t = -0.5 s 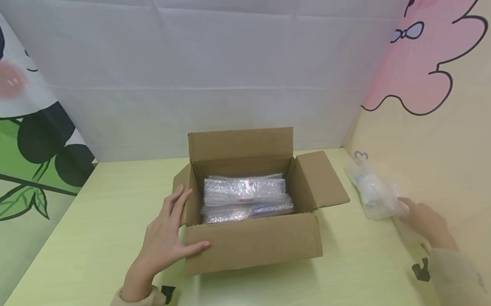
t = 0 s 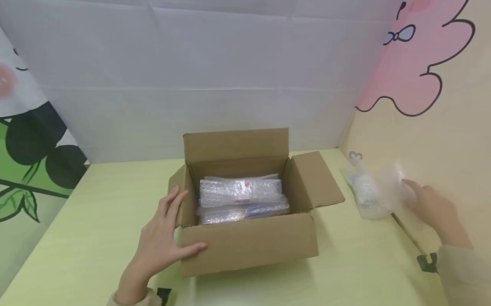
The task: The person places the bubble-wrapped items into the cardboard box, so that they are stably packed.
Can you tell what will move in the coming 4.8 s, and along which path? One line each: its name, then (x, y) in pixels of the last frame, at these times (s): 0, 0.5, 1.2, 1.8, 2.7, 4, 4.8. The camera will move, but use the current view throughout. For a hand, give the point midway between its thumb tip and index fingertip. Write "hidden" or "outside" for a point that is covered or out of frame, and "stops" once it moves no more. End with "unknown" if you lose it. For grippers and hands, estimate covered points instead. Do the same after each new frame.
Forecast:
bubble-wrapped pale pink item: (390, 186) (361, 150) (262, 162) (239, 205) (248, 212) stops
bubble-wrapped light blue item: (364, 192) (364, 192) (364, 192) (364, 192) (364, 192) (364, 192) (372, 185)
right hand: (394, 189) (360, 156) (268, 167) (238, 201) (257, 186) (353, 178) (355, 186)

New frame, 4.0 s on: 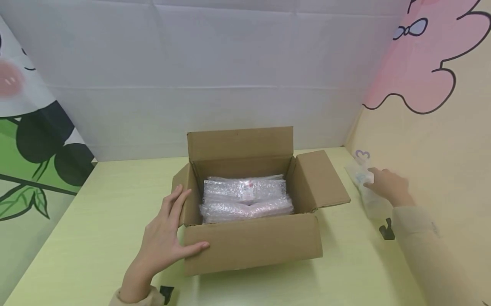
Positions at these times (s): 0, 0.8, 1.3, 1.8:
bubble-wrapped light blue item: (369, 188) (369, 186) (366, 141) (297, 129)
right hand: (358, 178) (360, 186) (358, 150) (302, 141)

